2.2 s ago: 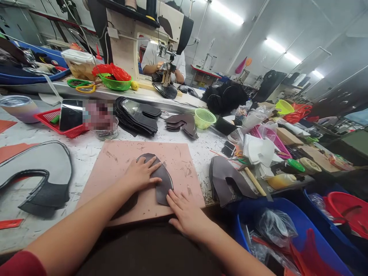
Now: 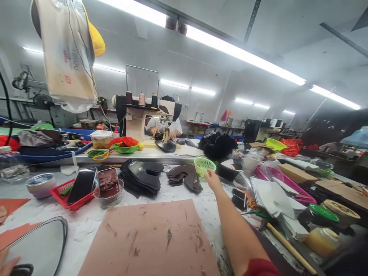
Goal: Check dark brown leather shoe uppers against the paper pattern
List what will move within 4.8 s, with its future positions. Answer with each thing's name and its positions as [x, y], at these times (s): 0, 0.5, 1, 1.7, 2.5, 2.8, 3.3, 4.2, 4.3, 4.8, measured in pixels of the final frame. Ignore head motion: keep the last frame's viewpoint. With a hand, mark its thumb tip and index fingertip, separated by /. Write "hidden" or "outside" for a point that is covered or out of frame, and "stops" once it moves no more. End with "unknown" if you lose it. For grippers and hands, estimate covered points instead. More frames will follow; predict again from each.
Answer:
dark brown leather shoe upper: [244, 244] [244, 244] [241, 246] [147, 258] [148, 247] [149, 245] [163, 240] [163, 239] [156, 241] [189, 175]
gray and black U-shaped pattern piece: [92, 249] [124, 248] [151, 247] [148, 222] hidden hidden hidden hidden hidden hidden
right hand: [205, 174]/[206, 170] [253, 230]/[249, 233] [238, 240]/[235, 242] [165, 247]/[160, 229] [163, 243]/[157, 234] [164, 242]/[158, 233] [176, 258]/[173, 250] outside/[188, 243] outside/[175, 237] [143, 244]/[139, 230]

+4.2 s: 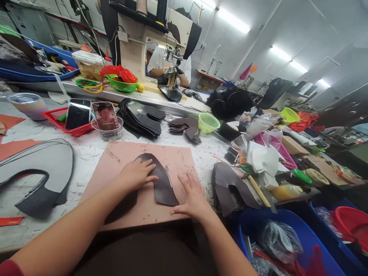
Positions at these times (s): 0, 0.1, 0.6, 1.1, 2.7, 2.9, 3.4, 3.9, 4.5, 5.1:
dark brown leather shoe upper: [156, 170] [150, 170] [190, 123] stops
dark brown leather shoe upper: [228, 179] [228, 179] [228, 179] [228, 179] [228, 179] [228, 179] [225, 182] [154, 201] [147, 178] [145, 176]
gray and black U-shaped pattern piece: [49, 159] [49, 159] [49, 159] [49, 159] [49, 159] [34, 167] [133, 172] [124, 182] stops
left hand: [156, 177]/[155, 167] [148, 169]/[149, 168] [142, 190]/[141, 174] [135, 236]/[142, 210] outside outside [113, 180]/[114, 162] [149, 199]/[148, 164] [132, 181]/[138, 171] [132, 180]/[137, 172]
right hand: [170, 210]/[177, 175] [164, 195]/[167, 170] [138, 171]/[134, 162] [128, 187]/[131, 163] [231, 174]/[227, 177] [233, 175]/[227, 179] [232, 177]/[229, 177] [178, 193]/[162, 189] [159, 175]/[151, 168] [157, 174]/[150, 168]

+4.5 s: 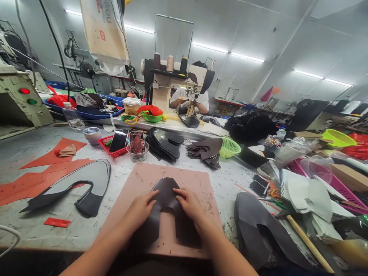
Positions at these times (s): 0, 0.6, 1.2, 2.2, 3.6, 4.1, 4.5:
dark brown leather shoe upper: [167, 198] [165, 196] [168, 198] [181, 192] [120, 174] [216, 195] [177, 192]
gray and black U-shaped pattern piece: [151, 198] [151, 198] [151, 198] [151, 198] [151, 198] [171, 194] [182, 206]
left hand: [154, 200]/[159, 191] [154, 199]/[158, 192] [171, 194]/[174, 186] [177, 198]/[177, 184] [125, 186]/[126, 186] [161, 214]/[166, 193] [166, 195]/[167, 185]
right hand: [177, 197]/[171, 190] [176, 196]/[170, 189] [178, 198]/[172, 193] [196, 220]/[197, 216] [171, 190]/[158, 191] [211, 194]/[209, 189] [189, 193]/[185, 177]

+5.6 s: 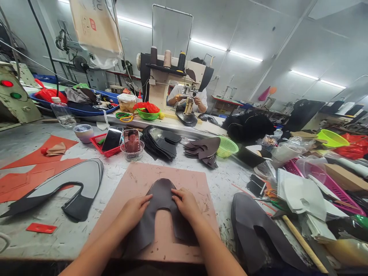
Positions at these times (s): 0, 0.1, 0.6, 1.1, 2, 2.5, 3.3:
dark brown leather shoe upper: [163, 198] [162, 198] [163, 198] [176, 197] [172, 196] [205, 147] [205, 147]
left hand: [147, 201]/[153, 195] [147, 201]/[153, 194] [153, 199]/[155, 197] [174, 196]/[177, 185] [173, 190]/[175, 185] [155, 203]/[159, 199] [154, 274]/[163, 248]
right hand: [174, 196]/[170, 189] [174, 196]/[170, 189] [174, 197]/[169, 190] [191, 220]/[189, 218] [180, 204]/[175, 195] [161, 200]/[162, 184] [151, 199]/[151, 185]

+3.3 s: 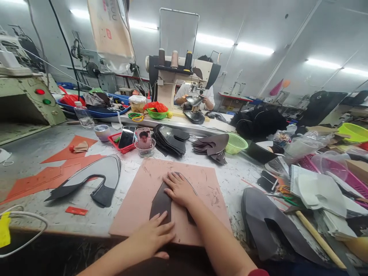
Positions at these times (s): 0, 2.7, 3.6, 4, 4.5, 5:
dark brown leather shoe upper: [264, 211] [264, 211] [201, 223] [171, 202] [171, 189] [171, 187]
gray and black U-shaped pattern piece: [105, 169] hidden [171, 186] [171, 179] hidden hidden
right hand: [164, 189]/[163, 177] [265, 202]/[262, 201] [208, 220]/[208, 219] [184, 199]/[183, 184] [181, 189]/[177, 181] [181, 187]/[178, 181]

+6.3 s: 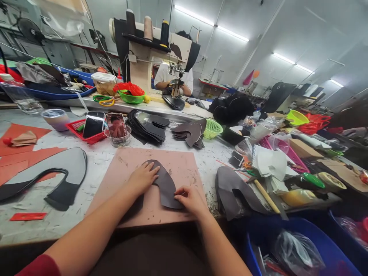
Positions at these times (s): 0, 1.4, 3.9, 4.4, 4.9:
dark brown leather shoe upper: [160, 175] [189, 130] stops
dark brown leather shoe upper: [232, 183] [232, 183] [232, 183] [226, 183] [185, 219]
gray and black U-shaped pattern piece: [66, 163] [66, 163] hidden hidden [54, 167]
left hand: [156, 175]/[159, 168] [149, 181]/[151, 174] unknown
right hand: [175, 196]/[173, 195] [152, 172]/[146, 163] [231, 181]/[228, 181] [233, 181]/[229, 181] [203, 207]/[193, 201]

